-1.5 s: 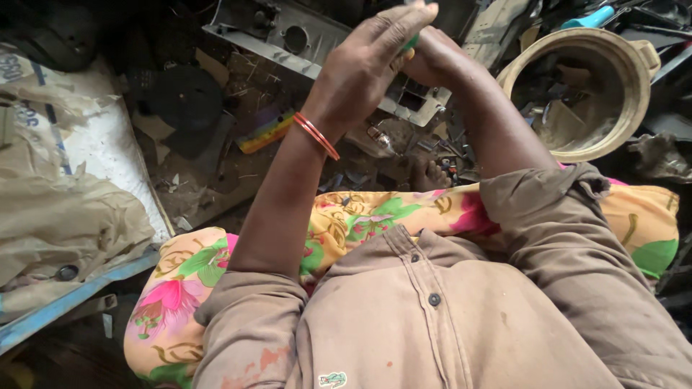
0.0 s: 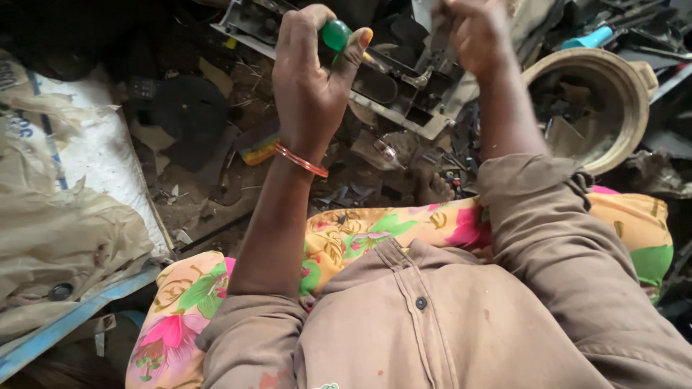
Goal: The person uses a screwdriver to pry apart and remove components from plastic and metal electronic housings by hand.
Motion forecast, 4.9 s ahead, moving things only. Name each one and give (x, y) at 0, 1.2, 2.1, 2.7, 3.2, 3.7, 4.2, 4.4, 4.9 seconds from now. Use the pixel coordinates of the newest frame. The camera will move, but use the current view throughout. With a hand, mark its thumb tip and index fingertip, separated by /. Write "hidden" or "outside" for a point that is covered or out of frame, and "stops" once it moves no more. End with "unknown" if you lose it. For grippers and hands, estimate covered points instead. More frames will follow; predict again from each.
green-handled screwdriver: (355, 49) (436, 58) (464, 60) hidden hidden hidden hidden hidden hidden
grey plastic housing frame: (355, 78) (342, 62) (357, 55) (365, 67) (367, 66) (342, 58) (360, 47) (353, 47) (366, 66)
left hand: (370, 33)/(333, 19) (443, 61)/(432, 32) (450, 52)/(461, 39) (502, 52)/(508, 46) (498, 49)/(512, 29) (460, 46)/(452, 40) (473, 44)/(465, 44) (471, 43)/(468, 35) (490, 2)/outside
right hand: (454, 1)/(453, 1) (536, 14)/(525, 21) (541, 5)/(537, 3) (541, 15)/(533, 15) (533, 16)/(522, 20) (523, 15)/(514, 21) (537, 5)/(525, 14) (531, 13)/(528, 22) (483, 29)/(501, 2)

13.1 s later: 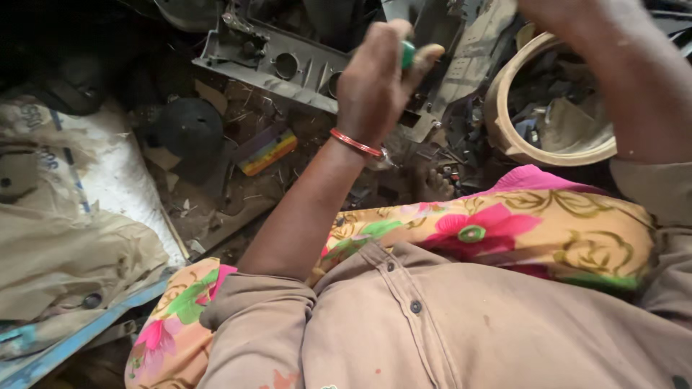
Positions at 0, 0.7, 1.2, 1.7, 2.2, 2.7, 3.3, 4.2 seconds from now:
green-handled screwdriver: (408, 54) (286, 59) (282, 59) (267, 56) (286, 64) (368, 76) (388, 85) (414, 96)
left hand: (434, 54)/(406, 35) (292, 41)/(260, 33) (282, 37)/(252, 30) (265, 32)/(233, 21) (304, 46)/(277, 28) (387, 74)/(369, 52) (424, 103)/(433, 82) (421, 96)/(425, 83)
right hand: outside/(510, 8) (412, 63)/(420, 59) (391, 29)/(394, 21) (391, 84)/(395, 68) (386, 62)/(398, 60) (496, 0)/(500, 12) (483, 15)/(483, 27) unknown

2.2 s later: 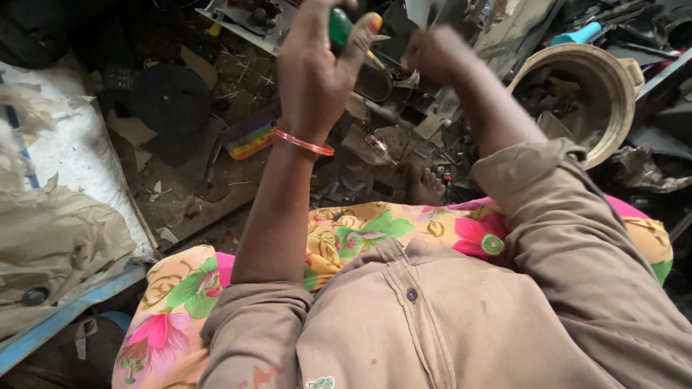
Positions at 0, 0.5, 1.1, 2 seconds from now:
green-handled screwdriver: (351, 39) (421, 65) (436, 77) (454, 92)
grey plastic housing frame: (357, 78) (357, 78) (365, 57) hidden
left hand: (376, 23)/outside (440, 66)/(430, 41) (462, 101)/(479, 81) (459, 94)/(468, 81)
right hand: (408, 58)/(418, 57) (516, 14)/(517, 26) (499, 26)/(496, 38) unknown

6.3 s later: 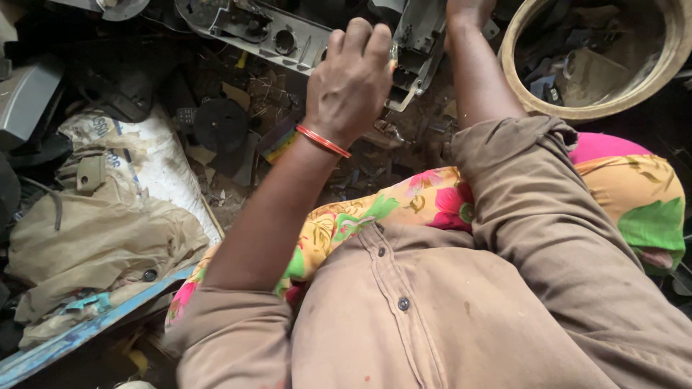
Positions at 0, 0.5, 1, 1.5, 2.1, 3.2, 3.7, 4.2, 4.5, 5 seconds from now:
green-handled screwdriver: (390, 54) hidden hidden hidden hidden hidden (413, 21) (406, 32) (399, 29) (389, 23)
left hand: (382, 66)/(383, 35) (397, 71)/(391, 74) (389, 66)/(386, 47) (384, 51)/(380, 48) (409, 33)/(390, 21) (411, 12)/outside (422, 33)/outside (413, 39)/outside (424, 6)/outside (405, 10)/(393, 1)

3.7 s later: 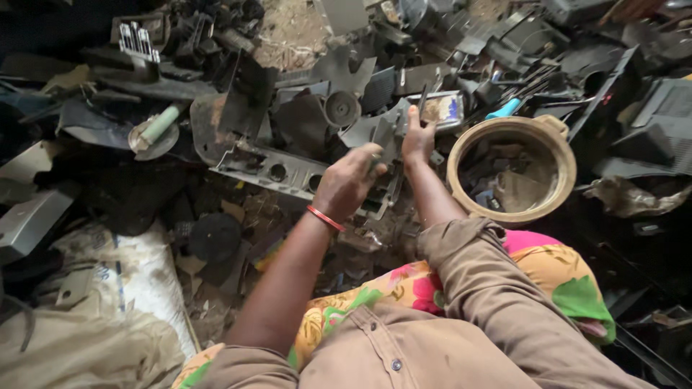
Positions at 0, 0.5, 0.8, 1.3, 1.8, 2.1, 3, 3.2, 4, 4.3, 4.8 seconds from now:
green-handled screwdriver: (374, 162) (369, 169) (365, 166) (358, 163) (352, 159) (349, 161) (343, 164) (345, 161) hidden hidden (345, 168)
left hand: (381, 169)/(379, 148) (375, 173)/(377, 145) (380, 154)/(373, 147) (369, 155)/(360, 151) (366, 157)/(352, 144) (360, 167)/(351, 146) (354, 152)/(337, 155) (359, 156)/(337, 149) (354, 168)/(353, 148) (352, 164)/(349, 151) (357, 165)/(347, 151)

